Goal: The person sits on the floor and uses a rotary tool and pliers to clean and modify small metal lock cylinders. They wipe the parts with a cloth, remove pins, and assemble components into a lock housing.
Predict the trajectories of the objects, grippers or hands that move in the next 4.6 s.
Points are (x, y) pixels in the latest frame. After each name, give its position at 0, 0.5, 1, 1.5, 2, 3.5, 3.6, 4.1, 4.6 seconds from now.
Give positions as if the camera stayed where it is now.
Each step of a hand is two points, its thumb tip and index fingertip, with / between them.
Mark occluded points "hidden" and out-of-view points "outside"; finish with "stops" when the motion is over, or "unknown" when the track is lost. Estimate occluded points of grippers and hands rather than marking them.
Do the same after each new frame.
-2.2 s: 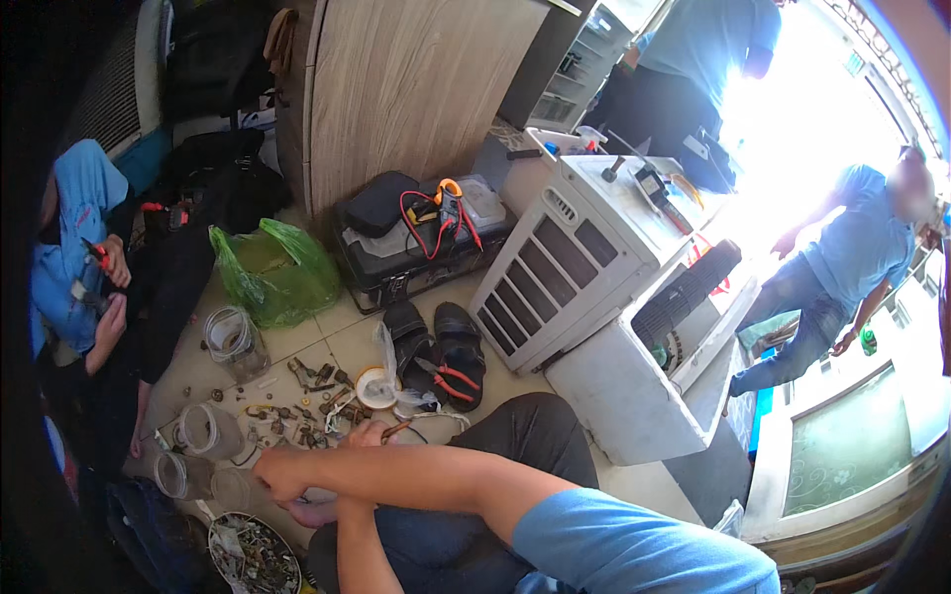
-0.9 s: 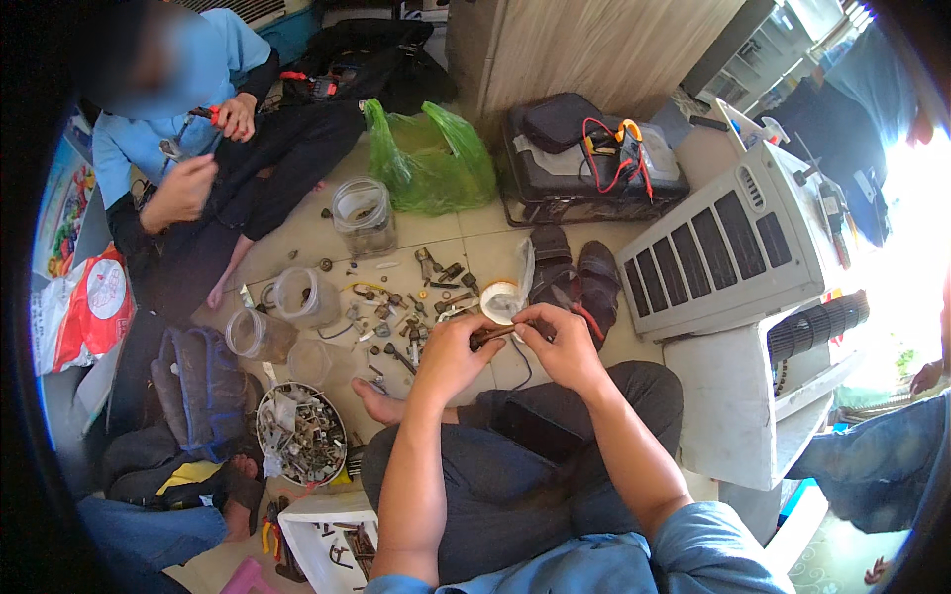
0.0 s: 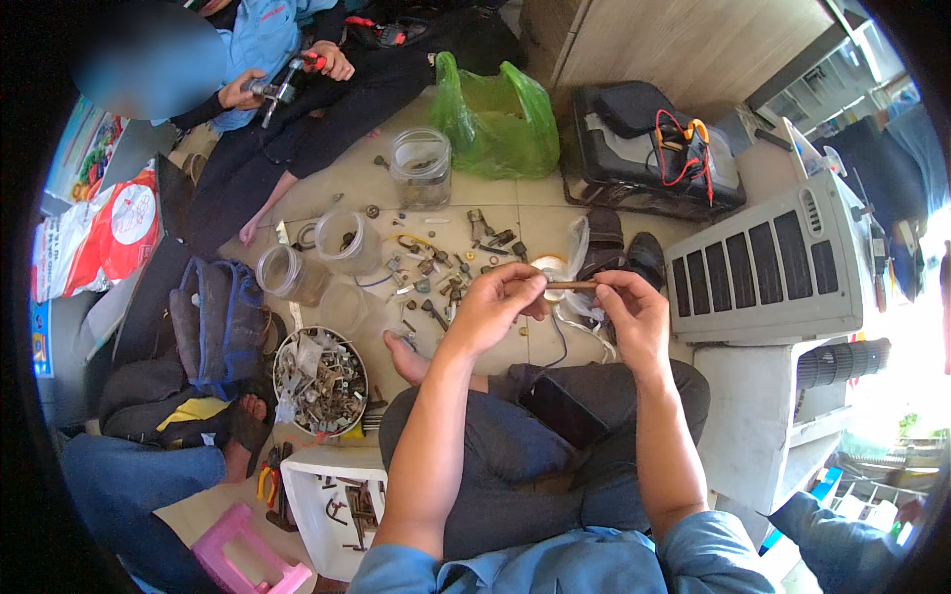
short copper pipe: (566, 285) (553, 287) (553, 293) (555, 290) (566, 310) hidden hidden (430, 311) (464, 315)
left hand: (540, 277)/(545, 281) (533, 274)/(538, 276) (530, 273)/(539, 303) (526, 290)/(521, 285) (528, 300)/(527, 301) (581, 375)/(586, 369) (558, 344)/(568, 344) (410, 332)/(428, 326) (442, 336)/(452, 330)
right hand: (601, 286)/(597, 277) (585, 293)/(586, 299) (587, 294)/(589, 286) (578, 298)/(580, 287) (590, 325)/(594, 311) (655, 497)/(675, 473) (643, 479)/(666, 469) (652, 409)/(637, 393) (564, 417)/(577, 392)

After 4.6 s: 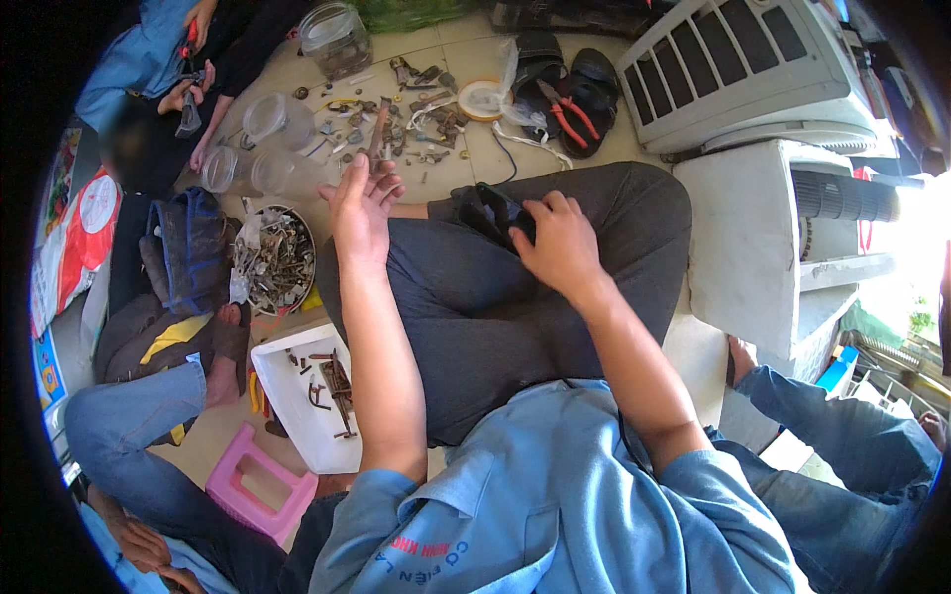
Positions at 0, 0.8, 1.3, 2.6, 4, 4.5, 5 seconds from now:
short copper pipe: (377, 137) (395, 157) hidden (354, 166) (345, 332) (372, 339) (369, 339)
metal tube cutter: (189, 114) (189, 114) hidden (293, 123) (330, 416) (309, 421) (275, 453)
left hand: (356, 161)/(372, 157) (395, 173)/(394, 156) (390, 172)/(386, 160) (351, 182)/(380, 166) (362, 327)/(358, 330) (377, 356)/(371, 354) (372, 351)/(371, 349)
right hand: (517, 233)/(528, 204) (639, 145)/(640, 130) (671, 250)/(674, 238) (348, 135)/(340, 112) (421, 350)/(402, 320) (412, 349)/(399, 326) (392, 360)/(392, 333)

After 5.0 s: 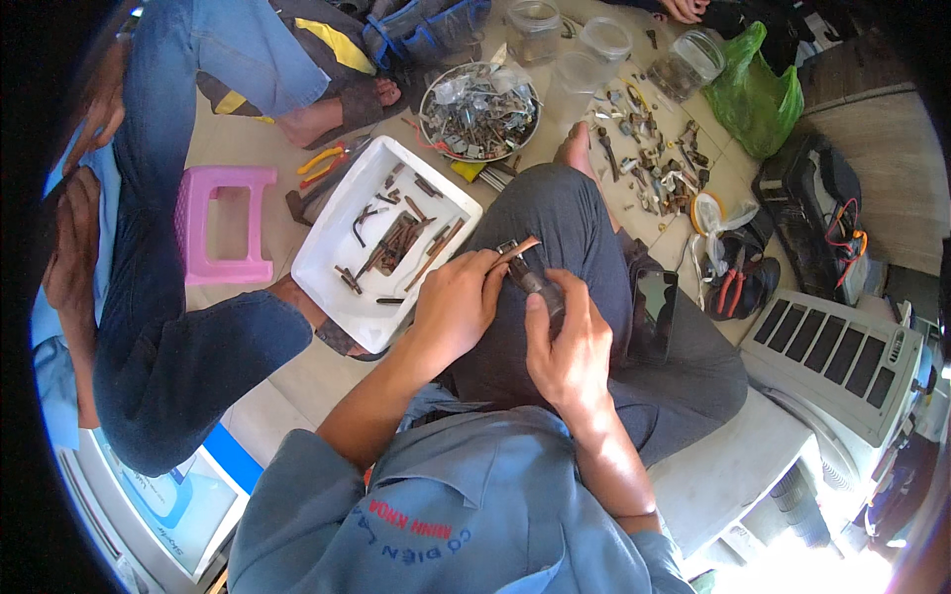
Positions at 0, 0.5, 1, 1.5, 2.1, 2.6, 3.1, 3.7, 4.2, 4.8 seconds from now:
left hand: (501, 265)/(497, 262) (495, 272)/(496, 262) (490, 280)/(491, 264) (495, 273)/(496, 262) (496, 273)/(495, 262) (497, 271)/(496, 259) (495, 269)/(505, 251) (494, 260)/(498, 243) (497, 256)/(509, 227) (505, 253)/(518, 220)
right hand: (530, 295)/(549, 278) (520, 317)/(546, 281) (521, 321)/(547, 280) (529, 323)/(551, 282) (533, 319)/(527, 288) (540, 316)/(548, 283) (551, 328)/(535, 290) (524, 323)/(547, 297) (546, 329)/(519, 304) (535, 301)/(556, 275)

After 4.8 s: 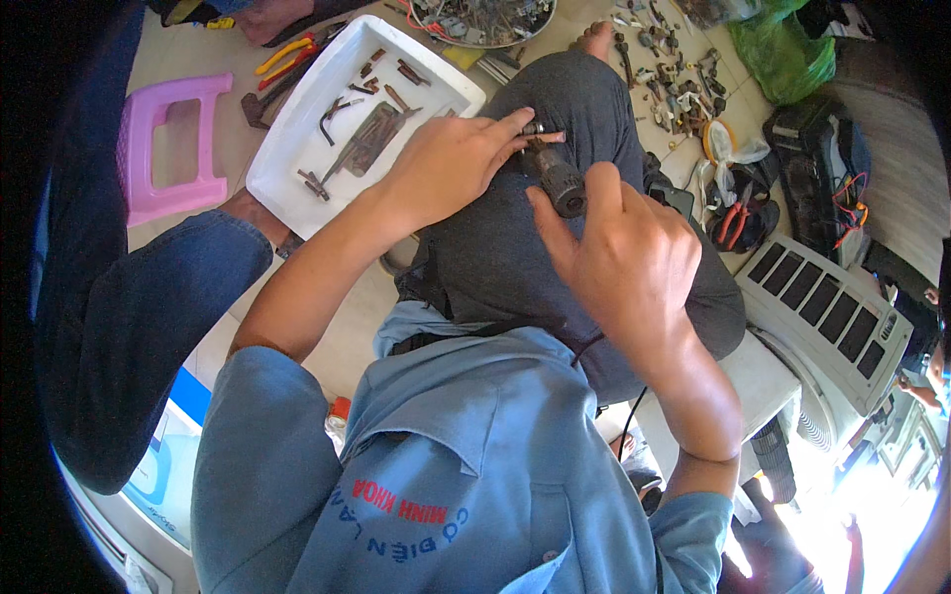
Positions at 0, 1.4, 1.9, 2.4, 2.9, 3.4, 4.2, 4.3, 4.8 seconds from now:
short copper pipe: (532, 138) (559, 161) (629, 222) (630, 193) (641, 217) (660, 297) (670, 252) (671, 245) (677, 281)
metal tube cutter: (550, 166) (581, 212) (648, 258) (634, 254) (657, 282) (612, 276) (648, 282) (666, 294) (678, 326)
left hand: (512, 149)/(531, 113) (544, 178)/(531, 179) (591, 238)/(603, 226) (630, 206)/(620, 202) (624, 229)/(627, 220) (617, 315)/(620, 304) (648, 307)/(647, 298) (653, 252)/(660, 247) (650, 301)/(639, 311)
right hand: (557, 206)/(588, 177) (582, 266)/(627, 235) (607, 281)/(643, 271) (611, 289)/(643, 260) (633, 286)/(672, 276) (670, 243)/(633, 258) (663, 314)/(646, 283) (630, 338)/(675, 308) (665, 357)/(700, 348)

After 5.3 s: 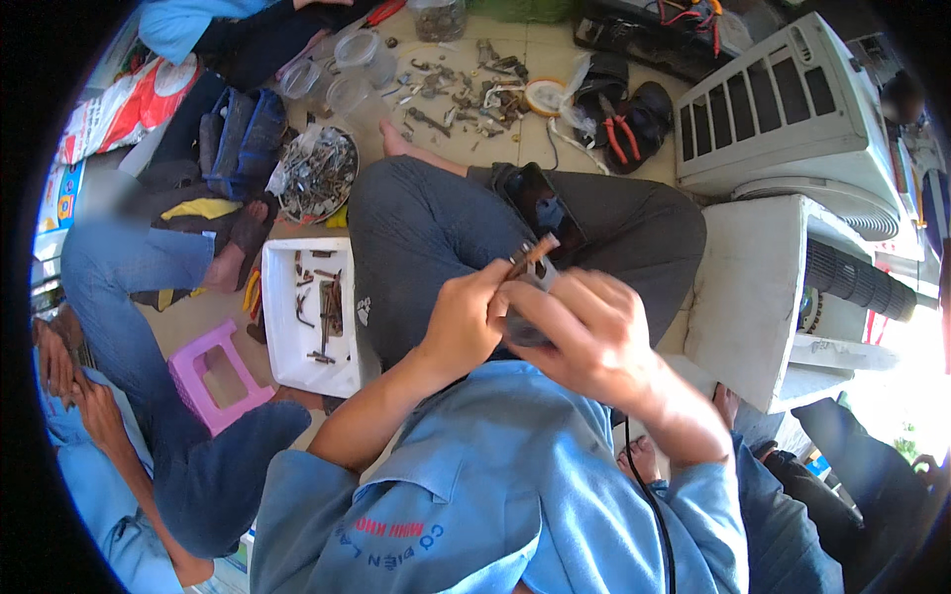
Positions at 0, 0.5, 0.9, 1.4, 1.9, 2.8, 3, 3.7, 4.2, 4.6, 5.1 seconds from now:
short copper pipe: (530, 257) (542, 278) (571, 319) (533, 277) (493, 235) (502, 248) (498, 250) (483, 263) (498, 268) (495, 278) (491, 268)
metal tube cutter: (529, 294) (534, 276) (538, 283) (505, 262) (528, 258) (531, 267) (489, 299) (510, 259) (534, 273) (542, 288) (538, 289)
left hand: (521, 288)/(523, 281) (518, 304)/(520, 297) (530, 330)/(531, 319) (520, 324)/(524, 310) (488, 260)/(481, 265) (495, 269)/(494, 263) (520, 311)/(516, 298) (472, 287)/(492, 308) (486, 294)/(499, 324) (479, 306)/(495, 342) (477, 297)/(495, 332)
right hand: (523, 328)/(524, 294) (566, 261)/(550, 267) (496, 242)/(485, 212) (491, 261)/(478, 210) (553, 282)/(562, 266) (547, 282)/(568, 270) (481, 307)/(487, 275) (550, 273)/(545, 236) (562, 300)/(570, 255) (600, 298)/(581, 279) (565, 326)/(591, 276)

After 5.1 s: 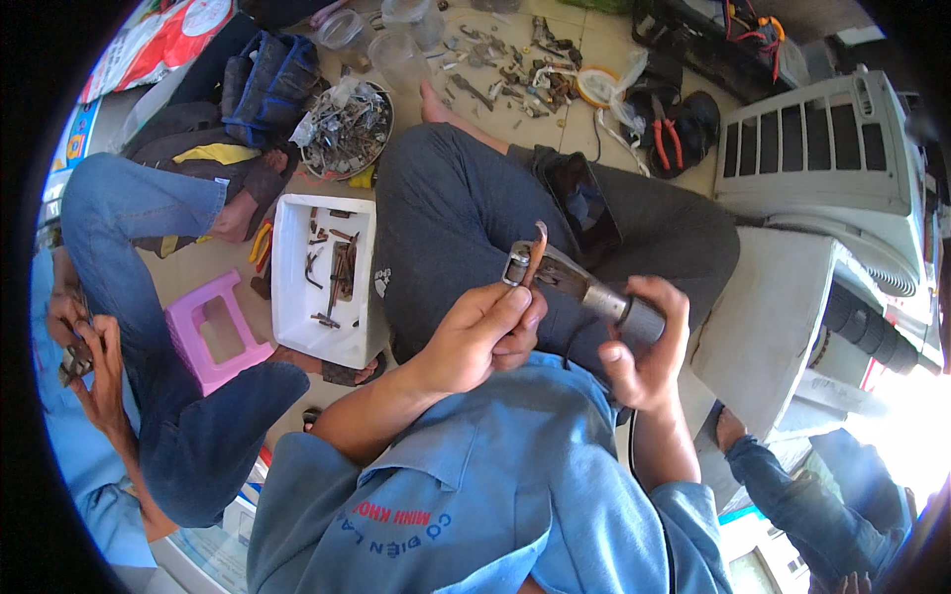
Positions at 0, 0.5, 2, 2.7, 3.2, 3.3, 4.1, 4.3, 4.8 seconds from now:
short copper pipe: (533, 260) (508, 259) (498, 263) (546, 339) (526, 345) (524, 343) (545, 329) hidden hidden
metal tube cutter: (581, 290) (535, 276) (513, 302) (529, 293) (514, 311) (508, 329) (519, 322) (529, 262) (549, 274)
left hand: (515, 288)/(527, 327) (511, 284)/(528, 268) (488, 282)/(489, 274) (507, 350)/(505, 328) (532, 343)/(521, 331) (540, 352)/(528, 340) (552, 336)/(547, 326) (537, 287)/(521, 295) (534, 284)/(527, 285)
right hand: (604, 333)/(635, 284) (572, 325)/(566, 281) (524, 362)/(509, 329) (538, 207)/(515, 232) (521, 242)/(509, 251) (486, 281)/(482, 271) (478, 283)/(478, 269) (537, 228)/(541, 234) (457, 318)/(469, 308)

